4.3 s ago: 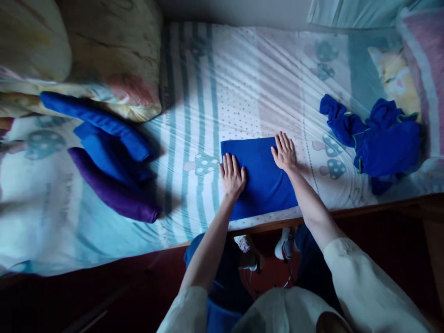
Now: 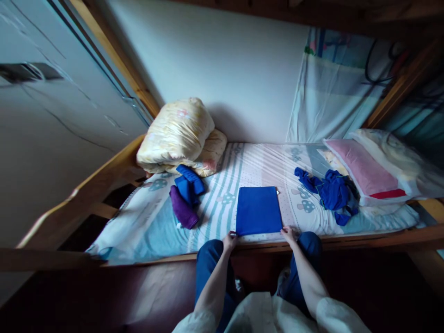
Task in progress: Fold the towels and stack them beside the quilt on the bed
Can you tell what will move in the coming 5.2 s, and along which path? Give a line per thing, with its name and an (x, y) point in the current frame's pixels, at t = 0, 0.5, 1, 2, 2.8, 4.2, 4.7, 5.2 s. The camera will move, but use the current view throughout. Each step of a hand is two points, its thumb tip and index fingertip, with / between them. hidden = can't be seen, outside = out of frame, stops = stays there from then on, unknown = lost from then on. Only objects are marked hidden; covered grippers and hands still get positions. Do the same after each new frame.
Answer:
blue towel: (259, 210) (259, 211) (259, 218) stops
left hand: (238, 234)/(236, 234) (239, 232)/(234, 236) (235, 241)/(233, 241) (240, 233)/(238, 233) (241, 231)/(238, 233) (237, 233)/(236, 234) (237, 234)/(237, 229) (240, 241)/(248, 231)

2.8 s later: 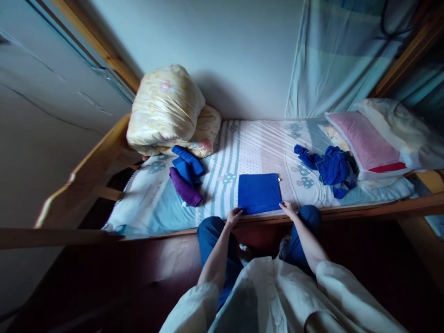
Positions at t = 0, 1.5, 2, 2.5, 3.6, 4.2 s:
left hand: (243, 207)/(241, 209) (240, 209)/(239, 209) (240, 210)/(240, 205) (243, 215)/(251, 207) (241, 209)/(240, 210) (240, 211)/(240, 210)

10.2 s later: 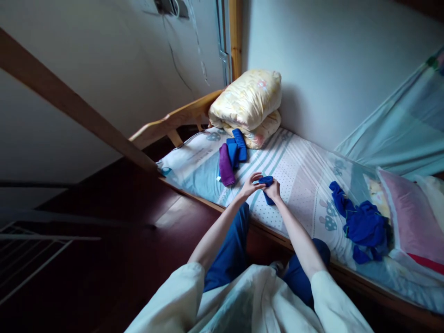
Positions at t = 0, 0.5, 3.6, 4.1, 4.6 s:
blue towel: (267, 186) (235, 171) (236, 176) stops
blue towel: (366, 225) (366, 225) (367, 239) (285, 244) (283, 259)
left hand: (264, 185)/(262, 174) (241, 184)/(236, 178) unknown
right hand: (260, 184)/(263, 180) (222, 168)/(230, 166) (361, 233)/(358, 232) (278, 270)/(277, 268) (276, 291)/(282, 272)

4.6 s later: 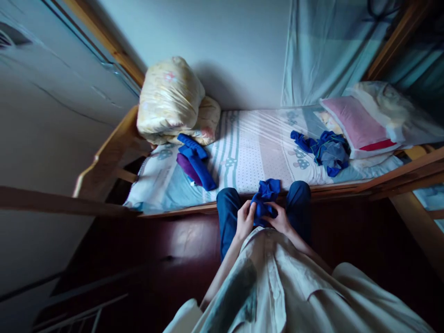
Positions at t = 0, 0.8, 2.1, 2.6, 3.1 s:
blue towel: (264, 200) (261, 217) (242, 225) (183, 223) (183, 212)
left hand: (255, 202)/(256, 209) (255, 227)/(260, 207) (235, 215)/(240, 214) (116, 210)/(120, 205) (25, 180)/(57, 187)
right hand: (260, 216)/(262, 205) (268, 213)/(265, 206) (245, 236)/(259, 231) (252, 233)/(251, 233) (296, 210)/(298, 209)

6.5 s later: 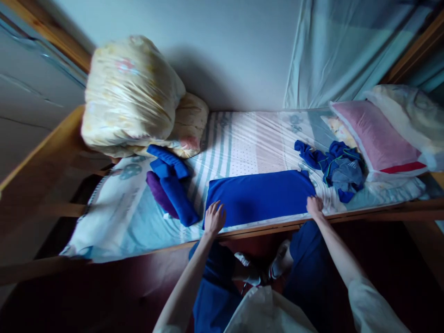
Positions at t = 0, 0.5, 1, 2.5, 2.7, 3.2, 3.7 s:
left hand: (224, 210)/(225, 205) (241, 206)/(239, 197) (241, 206)/(239, 196) (239, 206)/(239, 196) (239, 206)/(239, 196) (225, 206)/(224, 196) (251, 197)/(251, 187)
right hand: (300, 197)/(301, 192) (240, 202)/(235, 196) (247, 202)/(245, 193) (247, 198)/(250, 188) stops

